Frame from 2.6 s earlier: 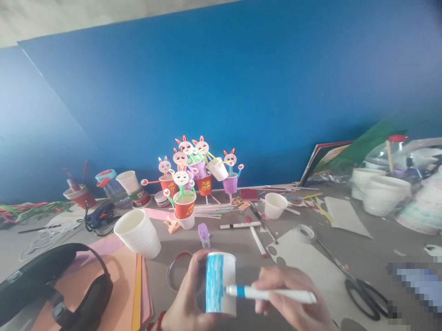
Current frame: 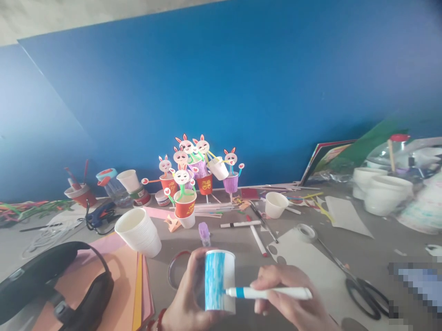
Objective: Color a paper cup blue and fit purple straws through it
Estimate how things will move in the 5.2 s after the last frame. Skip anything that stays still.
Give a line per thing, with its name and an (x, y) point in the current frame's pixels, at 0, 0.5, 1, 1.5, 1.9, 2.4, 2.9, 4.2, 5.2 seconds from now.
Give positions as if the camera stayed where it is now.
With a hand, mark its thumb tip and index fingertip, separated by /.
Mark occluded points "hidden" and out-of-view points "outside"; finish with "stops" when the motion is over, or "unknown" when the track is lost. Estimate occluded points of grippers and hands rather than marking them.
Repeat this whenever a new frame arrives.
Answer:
blue-colored paper cup: (220, 281) (220, 285) (219, 284) (219, 282) (218, 283) (217, 280) (215, 279) (223, 289) (228, 277)
blue marker with white barrel: (267, 293) (265, 265) (263, 269) (267, 313) (266, 288) (265, 277) (262, 265) (258, 256) (281, 258)
left hand: (227, 317)/(218, 256) (225, 321)/(216, 256) (225, 322)/(216, 257) (220, 317)/(212, 255) (222, 318)/(213, 256) (221, 316)/(211, 255) (219, 314)/(208, 253) outside/(220, 257) (223, 299)/(218, 251)
right hand: (265, 289)/(256, 301) (264, 261)/(253, 264) (263, 268)/(252, 271) (263, 297)/(258, 310) (266, 281)/(253, 286) (262, 274)/(251, 278) (264, 264)/(251, 263) (255, 260)/(242, 250) (277, 261)/(265, 258)

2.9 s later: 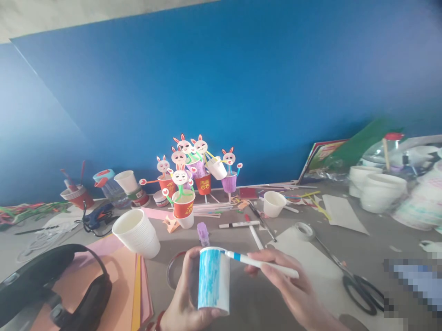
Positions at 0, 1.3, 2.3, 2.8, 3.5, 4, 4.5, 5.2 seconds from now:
blue-colored paper cup: (214, 279) (223, 289) (228, 277) (225, 279) (224, 277) (224, 278) (224, 279) (228, 288)
blue marker with white barrel: (261, 264) (257, 255) (280, 257) (267, 297) (269, 288) (266, 289) (268, 298) (268, 274)
left hand: (219, 314)/(207, 253) outside/(220, 257) (223, 299)/(217, 251) (222, 302)/(219, 254) (221, 301)/(217, 252) (224, 301)/(218, 253) (223, 300)/(218, 253) (220, 311)/(222, 259)
right hand: (263, 264)/(250, 263) (254, 259)/(241, 249) (276, 260)/(264, 257) (254, 293)/(256, 303) (260, 279)/(259, 290) (257, 286)/(257, 298) (254, 294)/(257, 306) (261, 268)/(259, 282)

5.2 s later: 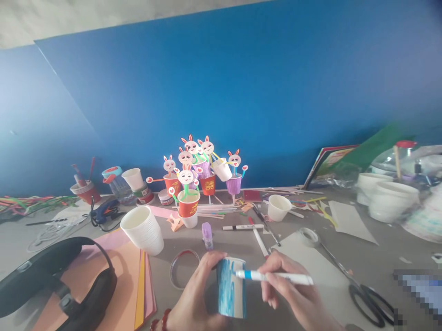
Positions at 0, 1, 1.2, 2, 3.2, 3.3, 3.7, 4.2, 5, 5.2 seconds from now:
blue marker with white barrel: (272, 277) (272, 269) (273, 294) (274, 278) (274, 268) (275, 290) (275, 292) (276, 268) (275, 290) (274, 279)
left hand: (222, 310)/(226, 259) (222, 309)/(223, 257) (226, 312)/(224, 258) (225, 312)/(220, 258) (226, 318)/(217, 257) (227, 318)/(217, 256) (227, 320)/(217, 255) (226, 318)/(218, 255) stops
right hand: (265, 270)/(263, 284) (267, 266)/(261, 276) (263, 279)/(261, 292) (268, 271)/(264, 284) (271, 267)/(266, 277) (269, 276)/(266, 289) (269, 274)/(265, 287) (272, 266)/(264, 275) (267, 278)/(265, 291) (268, 277)/(265, 290)

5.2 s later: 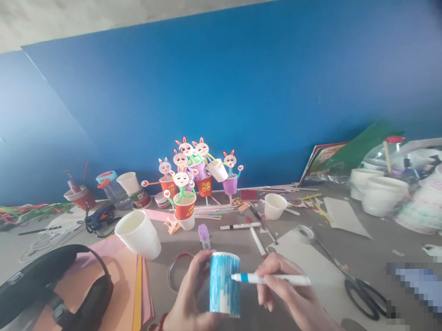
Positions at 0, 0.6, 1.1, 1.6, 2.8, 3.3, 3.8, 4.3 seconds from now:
blue marker with white barrel: (270, 279) (271, 287) (273, 313) (272, 290) (271, 312) (268, 292) (270, 308) (269, 286)
left hand: (225, 319)/(214, 256) (229, 318)/(216, 257) (228, 314)/(215, 255) (230, 313)/(216, 256) (224, 305)/(211, 252) (226, 308)/(213, 254) (221, 304)/(210, 251) (220, 308)/(209, 251)
right hand: (264, 277)/(262, 290) (264, 286)/(262, 298) (263, 299)/(263, 314) (263, 287)/(261, 298) (267, 296)/(263, 311) (263, 290)/(259, 303) (266, 293)/(263, 307) (267, 286)/(259, 296)

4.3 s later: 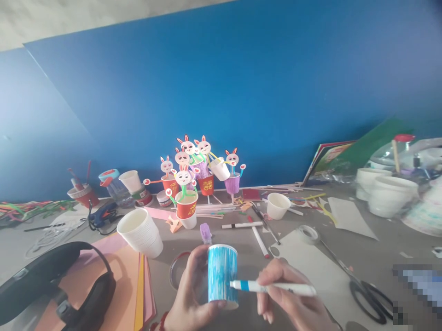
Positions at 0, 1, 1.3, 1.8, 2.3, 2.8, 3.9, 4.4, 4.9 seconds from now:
blue-colored paper cup: (223, 276) (224, 281) (227, 282) (227, 283) (225, 286) (225, 290) (225, 283) (230, 279) (235, 275)
blue marker with white barrel: (271, 287) (270, 283) (270, 270) (273, 304) (273, 299) (263, 291) (272, 257) hidden hidden
left hand: (221, 308)/(210, 250) (225, 314)/(211, 253) (230, 312)/(215, 254) (226, 307)/(217, 254) (225, 309)/(220, 257) (229, 317)/(223, 258) (218, 286)/(221, 253) unknown
right hand: (270, 287)/(262, 296) (266, 278)/(260, 288) (265, 269)/(260, 279) (263, 293)/(263, 308) (263, 294)/(260, 306) (258, 288)/(255, 300) (270, 258)/(254, 251) unknown

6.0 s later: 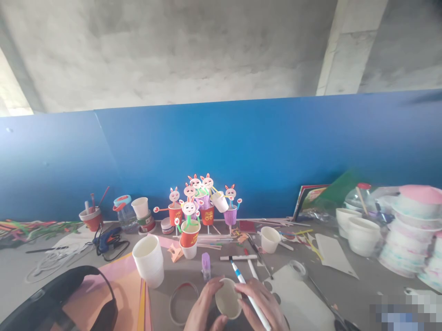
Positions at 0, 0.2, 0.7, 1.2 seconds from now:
blue marker with white barrel: (250, 296) (250, 296) (255, 294) (256, 289)
left hand: (222, 323)/(221, 286) (221, 317)/(219, 283) (217, 309)/(217, 280) (196, 274)/(196, 287)
right hand: (244, 299)/(236, 292) (245, 298)/(236, 291) (246, 297)/(239, 282) (249, 293)/(241, 277)

